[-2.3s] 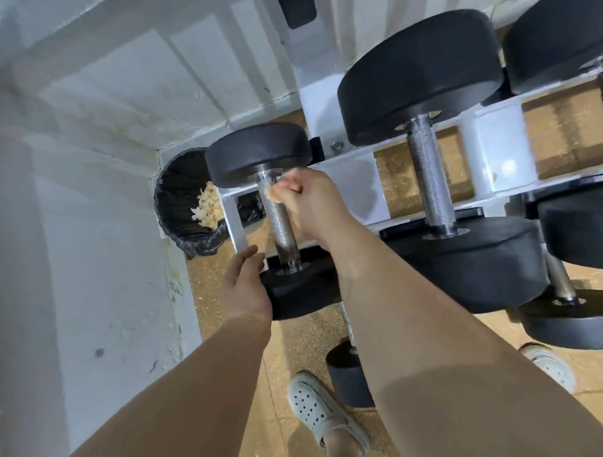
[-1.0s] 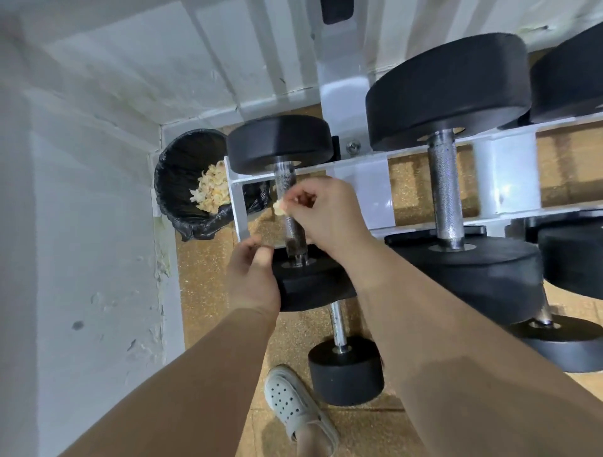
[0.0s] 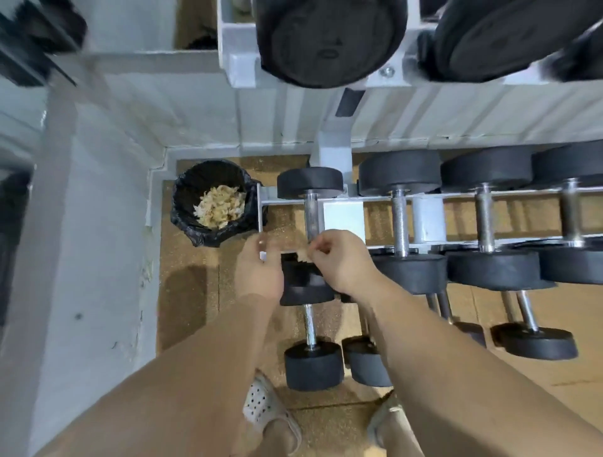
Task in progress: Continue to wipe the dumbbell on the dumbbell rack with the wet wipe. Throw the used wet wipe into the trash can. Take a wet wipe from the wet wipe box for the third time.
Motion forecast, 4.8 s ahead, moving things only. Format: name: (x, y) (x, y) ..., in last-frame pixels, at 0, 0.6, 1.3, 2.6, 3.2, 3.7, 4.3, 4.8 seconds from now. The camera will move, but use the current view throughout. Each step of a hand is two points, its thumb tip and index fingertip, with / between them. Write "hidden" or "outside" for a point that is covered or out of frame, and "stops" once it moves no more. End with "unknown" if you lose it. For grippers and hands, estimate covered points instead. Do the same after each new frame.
crumpled yellow-stained wet wipe: (304, 253) (398, 253) (114, 102) hidden hidden hidden hidden hidden
left hand: (273, 239)/(269, 233) (370, 240)/(396, 244) (107, 123)/(117, 117) unknown
right hand: (311, 249)/(308, 256) (425, 238)/(438, 230) (108, 100)/(129, 84) unknown

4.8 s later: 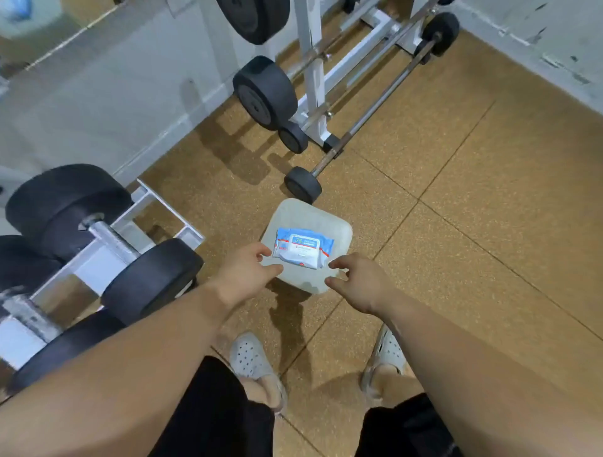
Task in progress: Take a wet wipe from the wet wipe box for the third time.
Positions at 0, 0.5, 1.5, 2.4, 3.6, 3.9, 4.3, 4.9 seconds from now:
white wet wipe: hidden hidden hidden hidden (296, 246) (303, 241) (303, 235) (330, 226)
left hand: (284, 264)/(273, 251) (288, 245)/(286, 235) (301, 246)/(312, 238) (287, 243)/(291, 247) (285, 242)/(292, 245) (286, 241)/(292, 244) (286, 242)/(291, 244) (300, 251)/(304, 248)
right hand: (326, 279)/(330, 265) (306, 258)/(304, 247) (313, 246)/(312, 238) (304, 246)/(305, 248) (300, 244)/(302, 244) (306, 232)/(310, 240) (308, 225)/(312, 232) (331, 212)/(328, 217)

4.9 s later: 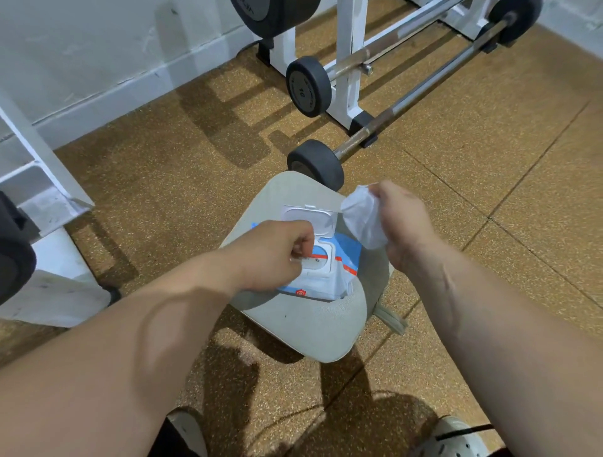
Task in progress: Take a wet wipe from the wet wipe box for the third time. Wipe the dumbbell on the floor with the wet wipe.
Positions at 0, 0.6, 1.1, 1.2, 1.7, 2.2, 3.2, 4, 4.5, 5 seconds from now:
white wet wipe: (364, 217) (335, 256) (363, 142) (421, 41) hidden hidden hidden hidden outside outside
blue and white wet wipe pack with flip lid: (315, 264) (308, 266) (363, 201) (363, 201) hidden hidden hidden hidden hidden hidden
left hand: (296, 262)/(306, 256) (288, 249)/(290, 258) (360, 142)/(365, 148) outside/(402, 62) unknown
right hand: (370, 189)/(363, 196) (324, 228)/(334, 239) (386, 97)/(383, 143) outside/(441, 67) unknown

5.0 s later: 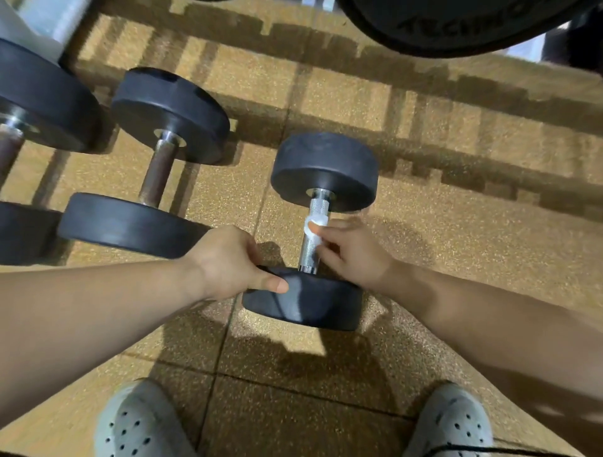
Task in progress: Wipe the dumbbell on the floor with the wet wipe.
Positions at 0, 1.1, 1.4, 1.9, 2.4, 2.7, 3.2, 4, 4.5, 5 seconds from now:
white wet wipe: (315, 227) (316, 200) (306, 239) (307, 224) (313, 199) (310, 225) (339, 214) (370, 222) (367, 212) (363, 226)
black dumbbell with shiny chrome handle: (313, 237) (314, 238) (314, 234) (314, 235) (312, 235) (316, 235) (343, 242) (377, 249) stops
left hand: (290, 286)/(261, 275) (292, 285)/(261, 270) (291, 285)/(261, 269) (292, 286)/(260, 270) (290, 285)/(259, 268) (296, 287)/(268, 258) (338, 275)/(302, 271) (365, 299)/(349, 287) (358, 301)/(338, 291) (372, 319)/(339, 284)
right hand: (319, 246)/(311, 229) (314, 205)/(310, 199) (306, 248)/(304, 244) (308, 222)/(303, 222) (316, 197)/(310, 191) (312, 220)/(311, 225) (341, 209)/(338, 204) (372, 221)/(368, 218) (371, 208)/(365, 204) (367, 228)/(362, 225)

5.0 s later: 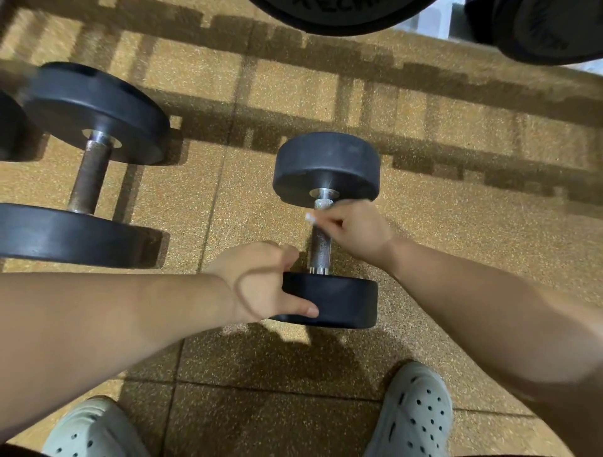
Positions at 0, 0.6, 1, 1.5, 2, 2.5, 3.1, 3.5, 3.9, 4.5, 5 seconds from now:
white wet wipe: (312, 216) (283, 226) (253, 244) (245, 234) (214, 226) (202, 236) (208, 202) (222, 198) (219, 207) (215, 244) (168, 212)
black dumbbell with shiny chrome handle: (321, 236) (288, 231) (258, 226) (233, 224) (211, 222) (201, 220) (214, 223) (228, 224) (226, 225) (227, 222) (228, 228)
left hand: (318, 307)/(285, 276) (237, 304)/(243, 267) (266, 298)/(229, 273) (242, 287)/(204, 268) (206, 282)/(167, 263) (176, 280)/(149, 262) (188, 290)/(180, 267) (218, 287)/(197, 271) (213, 287)/(196, 271) (212, 288)/(201, 271) (112, 190)/(97, 198)
right hand: (314, 218)/(311, 215) (291, 227)/(282, 220) (252, 247)/(252, 241) (244, 239)/(247, 234) (215, 231)/(222, 231) (202, 239)/(209, 237) (214, 206)/(219, 208) (228, 197)/(226, 196) (228, 209)/(222, 205) (223, 245)/(218, 247) (169, 205)/(172, 212)

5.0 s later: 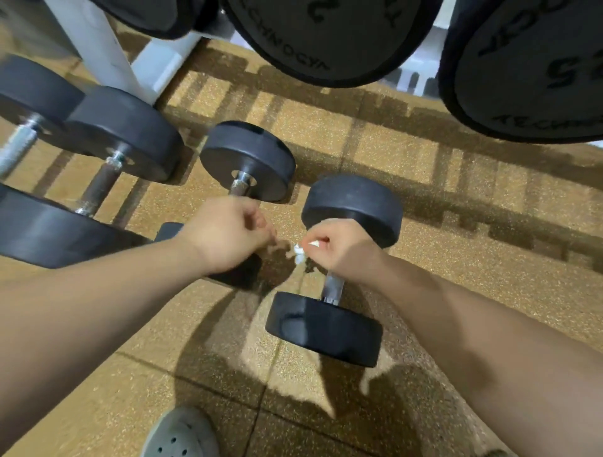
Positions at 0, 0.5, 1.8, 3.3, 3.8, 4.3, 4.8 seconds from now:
white wet wipe: (301, 252) (251, 201) (235, 189) (203, 178) (201, 178) (191, 202) (189, 210)
black dumbbell with rusty handle: (235, 198) (227, 206) (219, 211) (197, 201) (192, 199) stops
left hand: (276, 230)/(262, 234) (214, 223)/(183, 213) (196, 228)/(176, 232) (166, 208)/(150, 205) (149, 204)/(143, 203) (150, 202)/(147, 213) (151, 202)/(148, 215)
right hand: (304, 246)/(302, 251) (250, 205)/(249, 193) (230, 187)/(227, 189) (200, 179)/(204, 184) (200, 179)/(206, 184) (190, 206)/(198, 208) (187, 210)/(195, 212)

